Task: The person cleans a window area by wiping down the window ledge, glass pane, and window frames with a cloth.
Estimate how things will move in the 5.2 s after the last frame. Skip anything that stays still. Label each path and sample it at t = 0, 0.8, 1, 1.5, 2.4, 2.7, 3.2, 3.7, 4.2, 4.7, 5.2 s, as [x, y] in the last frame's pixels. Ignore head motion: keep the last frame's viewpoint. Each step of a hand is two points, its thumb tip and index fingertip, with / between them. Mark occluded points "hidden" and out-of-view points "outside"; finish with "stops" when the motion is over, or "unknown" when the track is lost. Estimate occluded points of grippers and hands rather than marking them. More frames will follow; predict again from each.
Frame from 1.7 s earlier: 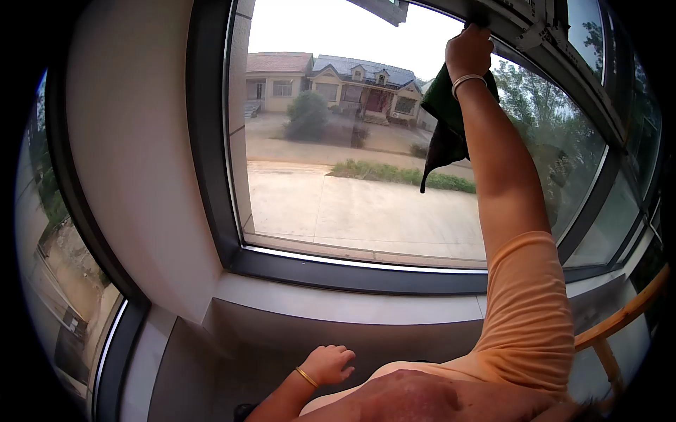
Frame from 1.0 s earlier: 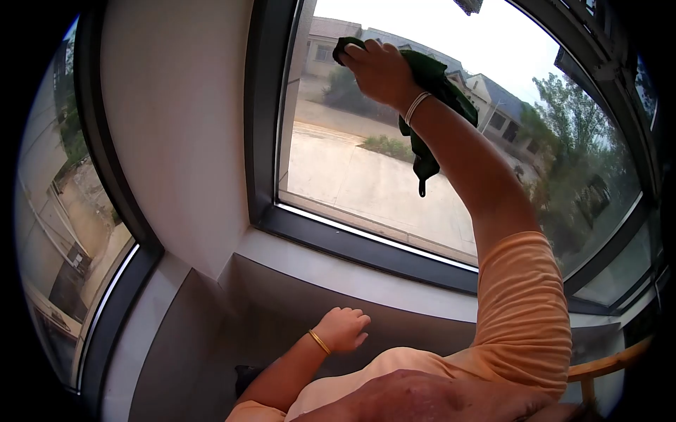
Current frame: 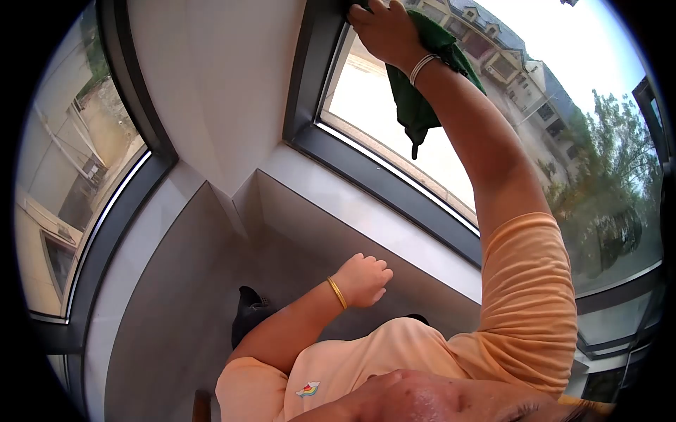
green and black cleaning cloth: [423, 74] [452, 192] [468, 133] [489, 116] [472, 180] [432, 164] [393, 163] [393, 186] [488, 274] [505, 312] [516, 308]
left hand: [380, 291]/[378, 281] [384, 316]/[384, 307] [382, 321]/[383, 311] [392, 320]/[393, 310] [373, 318]/[375, 308] [370, 314]/[373, 304] [373, 313]/[375, 302] [367, 312]/[371, 301] [388, 309]/[394, 302] [459, 298]/[477, 286] [461, 297]/[480, 281]
right hand: [357, 25]/[348, 15] [424, 160]/[415, 150] [490, 83]/[491, 63] [523, 60]/[527, 45] [485, 142]/[479, 122] [399, 135]/[391, 124] [360, 143]/[350, 132] [335, 168]/[338, 158] [469, 249]/[472, 239] [529, 296]/[531, 296] [548, 290]/[549, 293]

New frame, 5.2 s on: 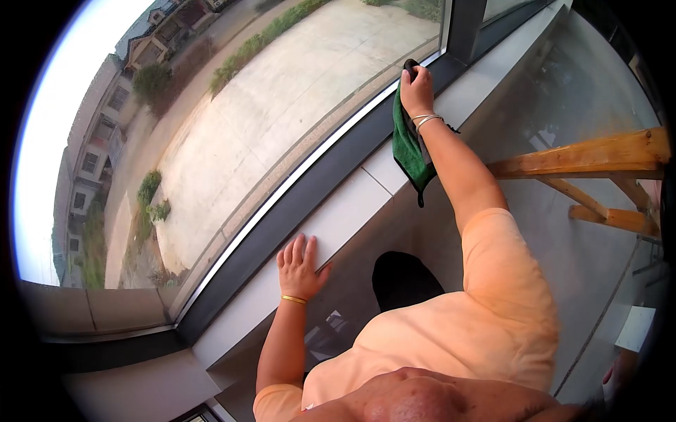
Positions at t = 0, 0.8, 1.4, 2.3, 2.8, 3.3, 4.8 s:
green and black cleaning cloth: [410, 139] [329, 161] [408, 116] [410, 149] [332, 250] [245, 340] [279, 384]
left hand: [327, 265]/[312, 237] [329, 265]/[316, 238] [327, 265]/[312, 237] [326, 265]/[313, 239] [320, 323]/[305, 314] [266, 391]/[251, 390] [246, 389]/[242, 387]
right hand: [404, 71]/[413, 67] [261, 183]/[255, 175] [409, 54]/[416, 47] [390, 111]/[400, 92] [308, 239]/[312, 222] [233, 346]/[222, 343] [275, 379]/[269, 380]

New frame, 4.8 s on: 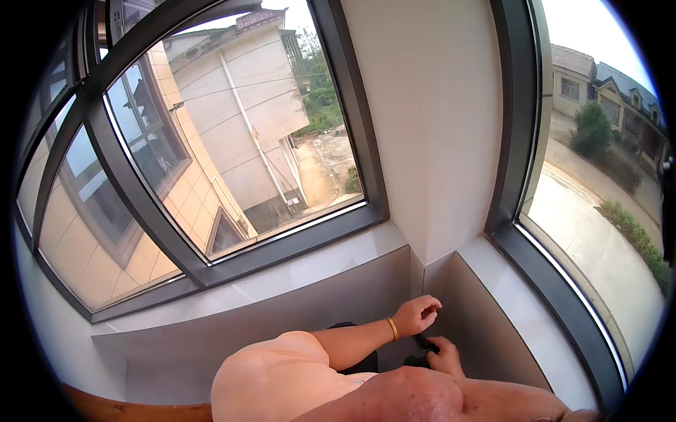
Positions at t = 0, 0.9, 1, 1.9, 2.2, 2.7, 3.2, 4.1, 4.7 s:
green and black cleaning cloth: [423, 353] [379, 372] [378, 367] [248, 268] [168, 93] [156, 11] [146, 57] [89, 94] [126, 35]
left hand: [434, 313]/[437, 308] [379, 403]/[374, 394] [386, 404]/[377, 396] [206, 311]/[211, 313] [139, 290]/[142, 295] [125, 167]/[134, 171] [131, 55]/[145, 92] [76, 95]/[86, 106] [102, 92]/[102, 117]
right hand: [432, 352]/[430, 341] [393, 363]/[383, 349] [388, 358]/[379, 345] [259, 263]/[265, 247] [185, 70]/[204, 69] outside [159, 32]/[168, 43] [118, 64]/[116, 86] [145, 19]/[126, 50]

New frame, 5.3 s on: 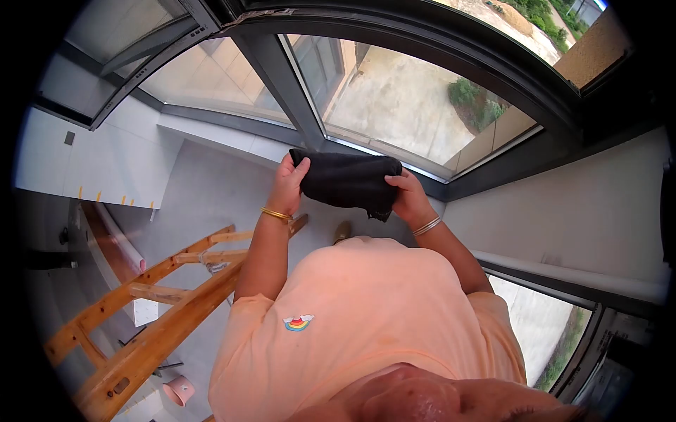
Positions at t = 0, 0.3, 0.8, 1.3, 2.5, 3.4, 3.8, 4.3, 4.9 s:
green and black cleaning cloth: [349, 181] [354, 181] [360, 205] [383, 176] [255, 31] [273, 38] [281, 44] [339, 42] outside
left hand: [305, 156]/[311, 152] [311, 174]/[316, 169] [320, 196]/[315, 184] [339, 127]/[337, 130] [271, 114]/[270, 110] [259, 141]/[259, 138] [257, 150]/[257, 147] [250, 163]/[250, 160] [254, 162]/[254, 160]
right hand: [388, 173]/[375, 166] [406, 164]/[393, 162] [404, 211]/[407, 198] [409, 171]/[397, 165] [243, 25]/[244, 8] [262, 9]/[259, 5] [280, 4]/[281, 3] outside outside

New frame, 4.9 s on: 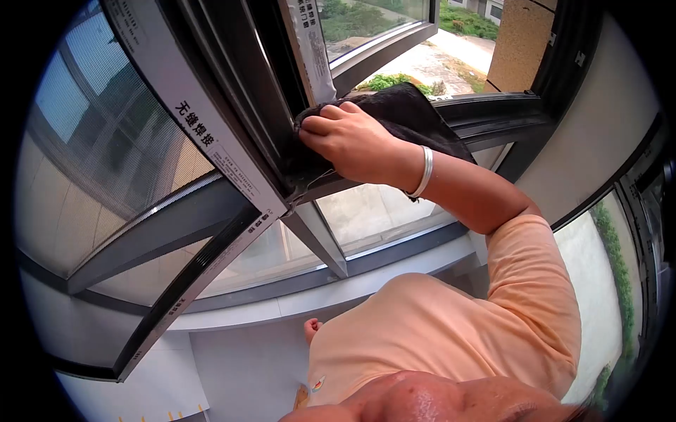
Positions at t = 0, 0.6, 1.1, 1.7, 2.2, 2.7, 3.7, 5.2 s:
green and black cleaning cloth: [396, 121] [528, 142] [522, 145] [571, 103] [556, 151] [594, 55] [555, 150] [392, 205]
right hand: [327, 149]/[301, 139] [531, 102]/[528, 86] [523, 107]/[519, 87] [577, 55]/[584, 39] [558, 99]/[553, 87] unknown

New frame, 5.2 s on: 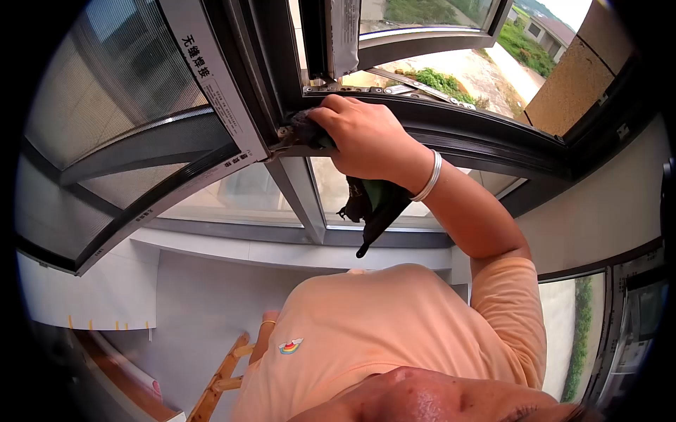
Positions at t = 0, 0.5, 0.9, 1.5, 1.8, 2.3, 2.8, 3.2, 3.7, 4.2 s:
green and black cleaning cloth: [370, 188] [350, 188] [346, 181] [380, 179] [499, 208] [420, 195] [543, 186] [519, 204] [533, 225] [530, 228]
left hand: [281, 308]/[282, 309] [278, 312]/[279, 314] [276, 296]/[277, 296] [280, 291]/[280, 291] [283, 278]/[283, 278] [290, 276]/[289, 275] [301, 268]/[301, 266] [464, 229]/[476, 200] [549, 212]/[550, 217] [536, 213]/[539, 228]
right hand: [346, 144]/[325, 122] [318, 147]/[307, 127] [317, 142]/[307, 119] [386, 145]/[383, 138] [534, 158]/[538, 149] [461, 156]/[474, 142] [561, 162]/[566, 165] [562, 164]/[563, 170] [565, 177]/[568, 172] [561, 186]/[565, 170]

